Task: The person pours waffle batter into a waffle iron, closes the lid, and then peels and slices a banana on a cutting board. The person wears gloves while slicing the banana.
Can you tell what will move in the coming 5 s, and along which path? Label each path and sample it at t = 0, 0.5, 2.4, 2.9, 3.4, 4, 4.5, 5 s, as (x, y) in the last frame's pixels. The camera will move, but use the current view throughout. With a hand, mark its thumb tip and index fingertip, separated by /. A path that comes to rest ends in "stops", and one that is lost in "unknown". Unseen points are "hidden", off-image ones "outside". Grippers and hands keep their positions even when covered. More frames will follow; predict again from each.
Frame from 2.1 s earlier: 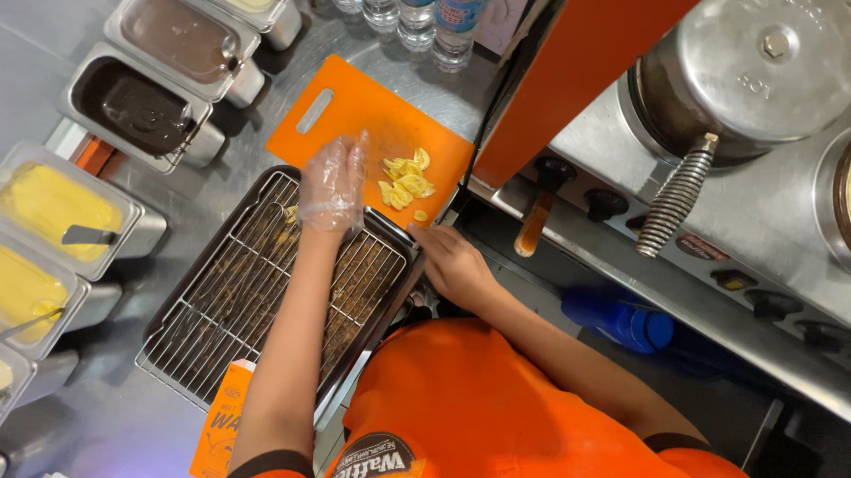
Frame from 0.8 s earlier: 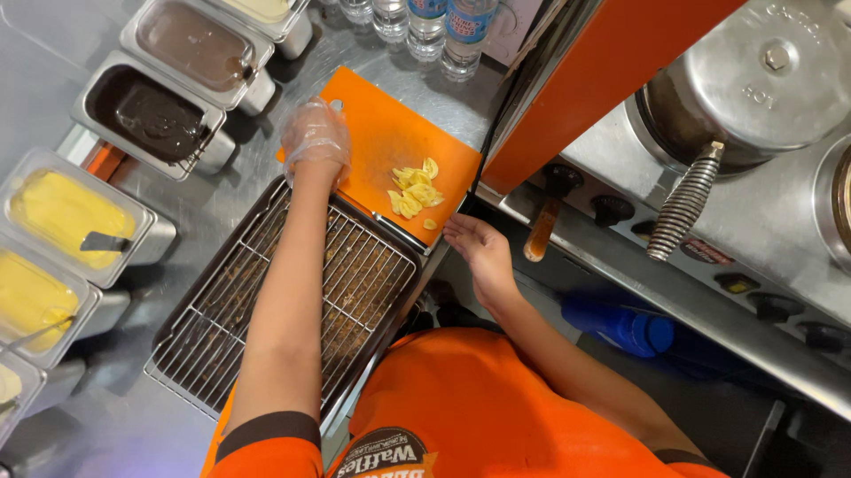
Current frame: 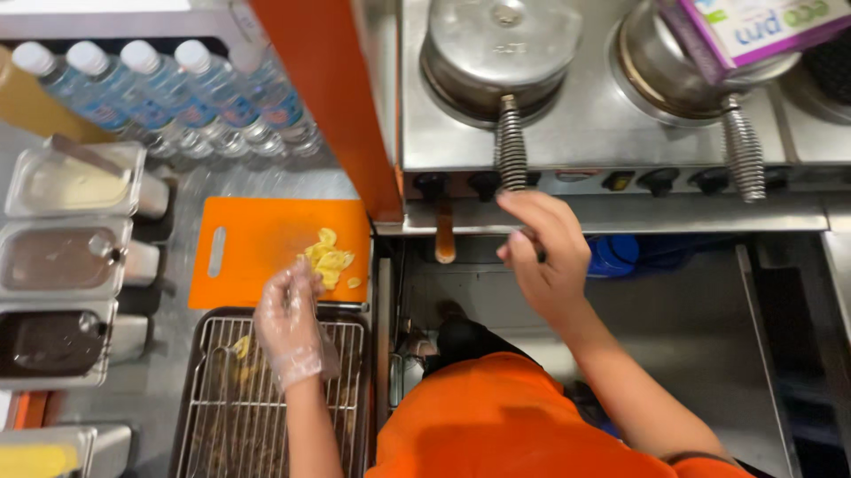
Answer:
clear plastic glove: (293, 325) (396, 337) hidden (416, 407) outside outside outside outside
left hand: (304, 274)/(304, 265) (405, 287)/(408, 281) unknown
right hand: (514, 234)/(498, 210) (487, 209)/(470, 200) (480, 231)/(462, 197) (484, 225)/(471, 217) (463, 255)/(450, 254) outside (362, 463)/(354, 465) (379, 388)/(376, 387)

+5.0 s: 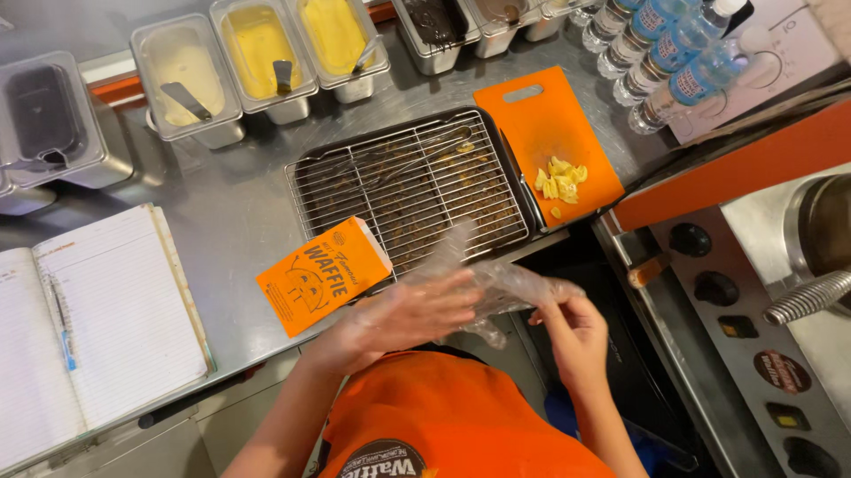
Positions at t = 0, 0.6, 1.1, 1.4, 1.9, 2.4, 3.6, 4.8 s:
clear plastic glove: (472, 285) (478, 310) (475, 295) (463, 286) (463, 279) (463, 281) (448, 296) (286, 341)
left hand: (407, 286)/(463, 278) (499, 326)/(501, 313) (454, 306)/(453, 306) (451, 302)/(450, 301) (452, 311)/(455, 292) (453, 314)/(455, 286) (441, 323)/(443, 306) unknown
right hand: (543, 298)/(539, 296) (504, 311)/(499, 300) (492, 303)/(487, 289) (465, 293)/(467, 277) (472, 266)/(488, 257) (476, 276)/(478, 266) (475, 304)/(464, 283) (184, 342)/(163, 327)

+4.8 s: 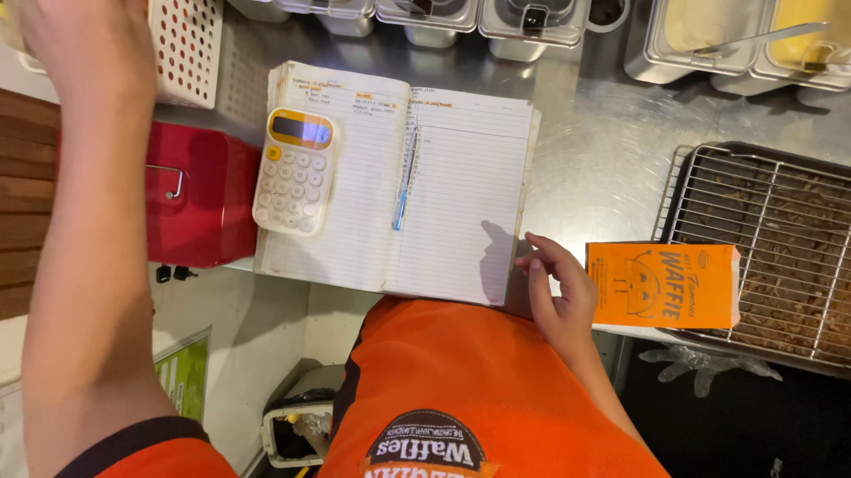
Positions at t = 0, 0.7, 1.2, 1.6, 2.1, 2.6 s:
orange waffle paper sleeve: hidden hidden (149, 27) outside (506, 285) (516, 228)
right hand: (536, 261)/(531, 237) (522, 261)/(507, 243) (531, 260)/(515, 244) (550, 264)/(541, 240) (502, 334)/(485, 320) (547, 237)/(548, 218)

